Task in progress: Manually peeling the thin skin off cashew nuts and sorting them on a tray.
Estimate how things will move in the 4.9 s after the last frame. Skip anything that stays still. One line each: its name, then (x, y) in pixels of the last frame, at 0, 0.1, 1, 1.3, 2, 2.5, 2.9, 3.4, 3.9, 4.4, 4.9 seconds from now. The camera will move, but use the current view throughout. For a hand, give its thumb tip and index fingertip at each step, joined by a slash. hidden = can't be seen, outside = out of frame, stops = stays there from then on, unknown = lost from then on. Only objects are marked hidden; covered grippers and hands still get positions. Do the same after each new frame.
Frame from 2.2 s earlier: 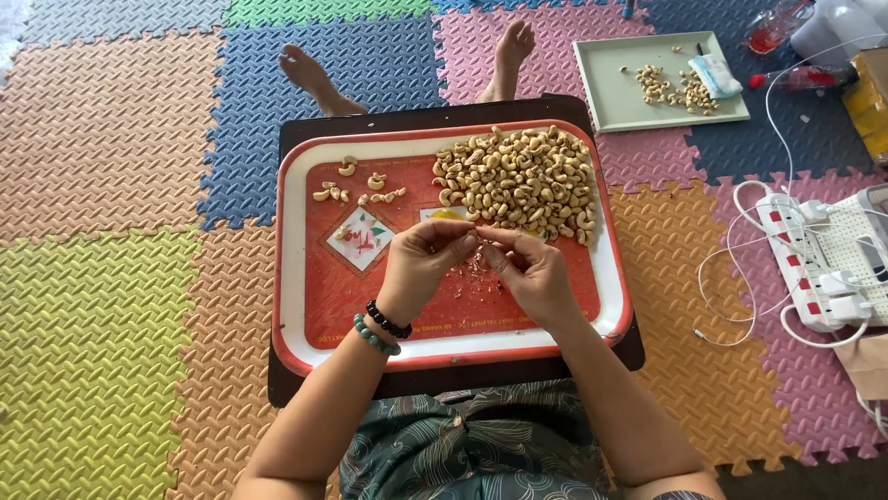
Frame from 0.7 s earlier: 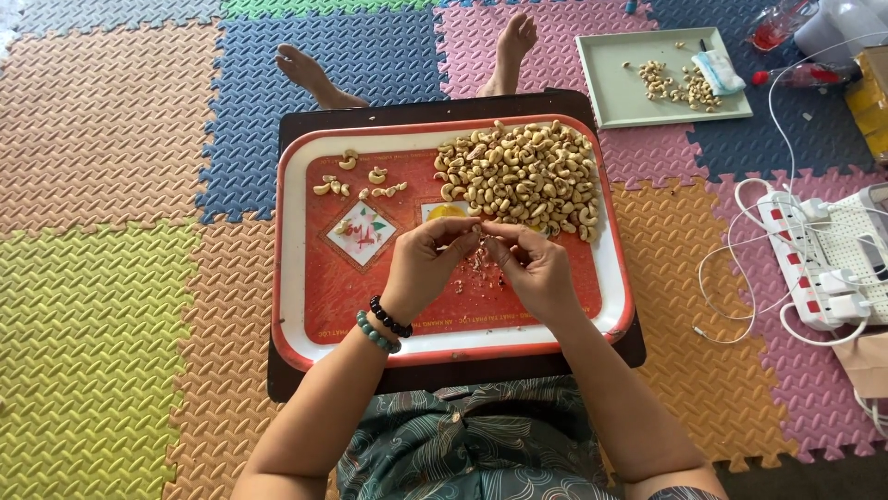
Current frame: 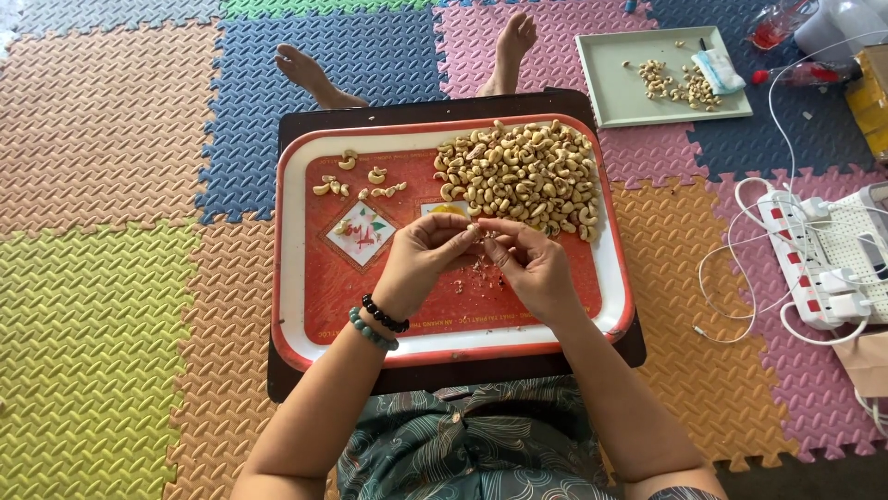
small black-handled peeling knife: (512, 250) (512, 250) (525, 244) (529, 243) (519, 256) (515, 256) (515, 258) (527, 259) (520, 256) (526, 260) (513, 256)
small cashew piece: (473, 228) (472, 228) hidden hidden (363, 208) stops
left hand: (470, 231)/(468, 223) (470, 232)/(466, 224) (401, 196)/(408, 182) (431, 189)/(436, 185) (462, 236)/(471, 213) (468, 242)/(475, 208) (471, 244)/(480, 210) (469, 242)/(475, 215) (465, 228)/(473, 210) (475, 238)/(477, 215) (470, 233)/(475, 212)
right hand: (486, 243)/(480, 224) (487, 242)/(479, 224) (500, 230)/(493, 218) (503, 228)/(494, 215) (485, 240)/(483, 224) (480, 245)/(481, 223) (479, 247)/(482, 223) (483, 245)/(476, 226) (494, 237)/(486, 218) (488, 243)/(477, 224) (486, 240)/(482, 223)

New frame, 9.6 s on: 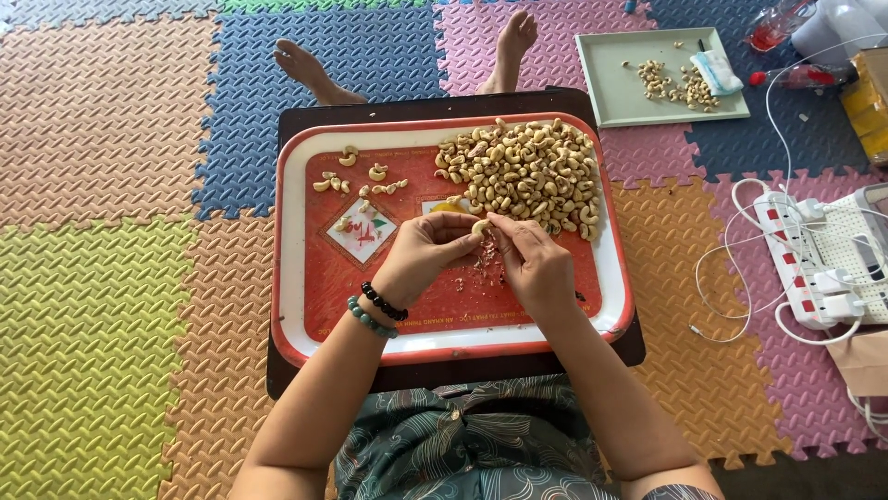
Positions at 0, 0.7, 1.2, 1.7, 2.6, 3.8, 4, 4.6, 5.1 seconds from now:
plump curved cashew: (480, 226) (481, 227) (479, 222) (481, 225) (403, 179) stops
left hand: (475, 235)/(472, 221) (481, 239)/(474, 220) (479, 232)/(478, 211) (477, 229)/(475, 225) (461, 208)/(468, 191) (485, 238)/(475, 216) (485, 239)/(477, 217) (479, 237)/(479, 214) (473, 241)/(472, 195)

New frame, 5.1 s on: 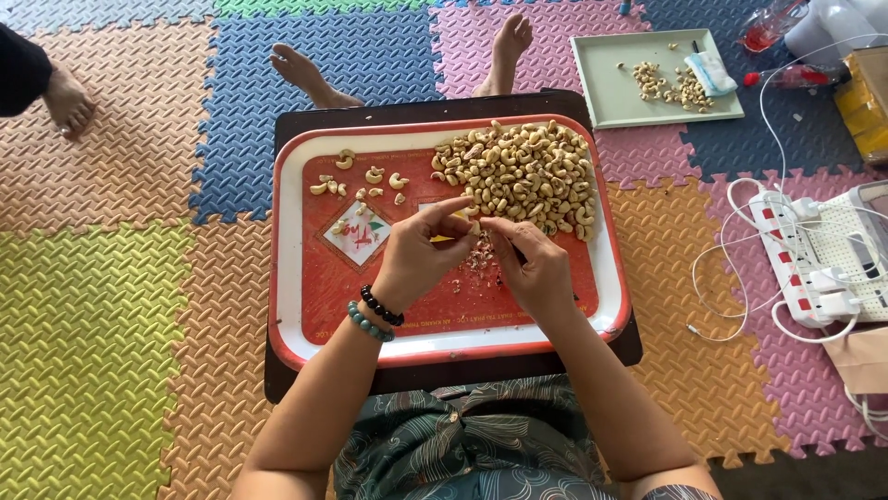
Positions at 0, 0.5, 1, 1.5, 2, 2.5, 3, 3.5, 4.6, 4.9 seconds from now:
left hand: (469, 242)/(467, 197) (469, 240)/(472, 212) (475, 238)/(474, 217) (470, 230)/(468, 207) (476, 231)/(469, 217) (473, 228)/(468, 214) (476, 232)/(471, 216) (474, 231)/(464, 210) stops

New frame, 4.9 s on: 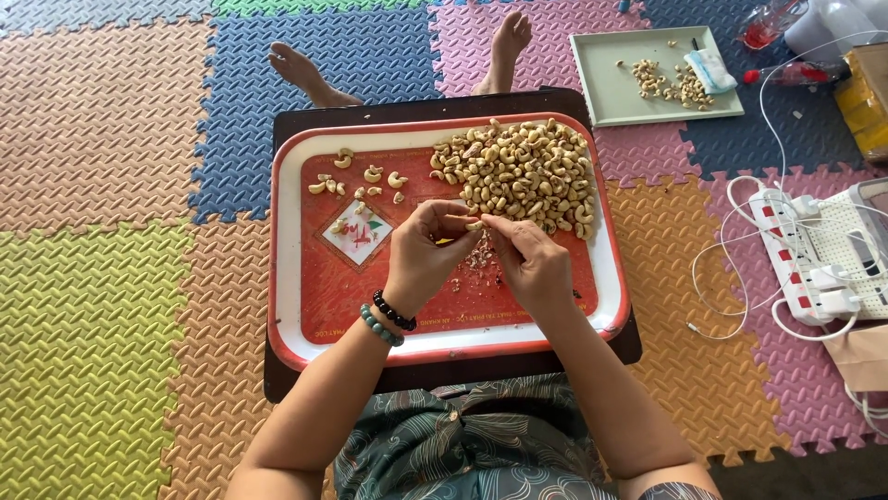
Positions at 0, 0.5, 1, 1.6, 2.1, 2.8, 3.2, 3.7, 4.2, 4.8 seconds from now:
curved pale cashew: (476, 225) (471, 225) (404, 199) (329, 169) stops
left hand: (476, 233)/(462, 210) (477, 233)/(463, 209) (403, 202)/(400, 189) (463, 207)/(469, 204) (477, 206)/(481, 198) (468, 218)/(474, 203) stops
right hand: (492, 232)/(484, 221) (483, 238)/(479, 225) (510, 221)/(501, 209) (506, 221)/(499, 209) (503, 224)/(498, 208) (487, 234)/(482, 221) (486, 234)/(481, 223) (489, 232)/(481, 218) (483, 237)/(477, 223) (494, 230)/(486, 218)

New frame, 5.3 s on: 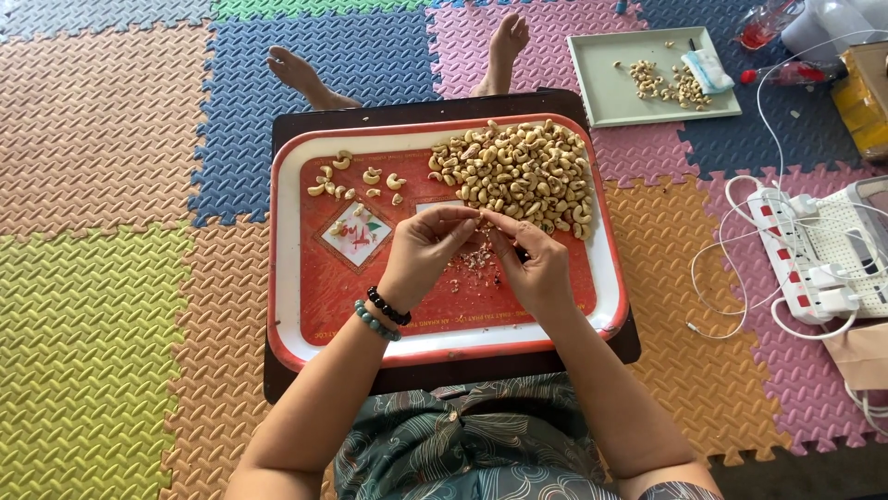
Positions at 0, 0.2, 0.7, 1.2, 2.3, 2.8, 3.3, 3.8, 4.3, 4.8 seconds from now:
small cashew with skin patches: (481, 219) (480, 218) (477, 225) (478, 224) (477, 223) (481, 224) (423, 207) (372, 192) stops
unpeeled cashew: hidden hidden hidden hidden hidden hidden hidden hidden (458, 197) (472, 220)
left hand: (467, 222)/(473, 212) (471, 225)/(470, 204) (476, 232)/(468, 202) (477, 237)/(467, 203) (472, 229)/(465, 201) (474, 227)/(467, 203) (430, 206)/(431, 195) (424, 201)/(445, 167) (447, 208)/(455, 192) (461, 219)/(468, 207)
right hand: (487, 230)/(483, 211) (484, 232)/(481, 210) (491, 235)/(483, 221) (482, 236)/(479, 216) (484, 233)/(480, 215) (494, 231)/(486, 221) (505, 224)/(499, 210) (509, 223)/(502, 209) (497, 227)/(493, 213) (482, 239)/(478, 219)

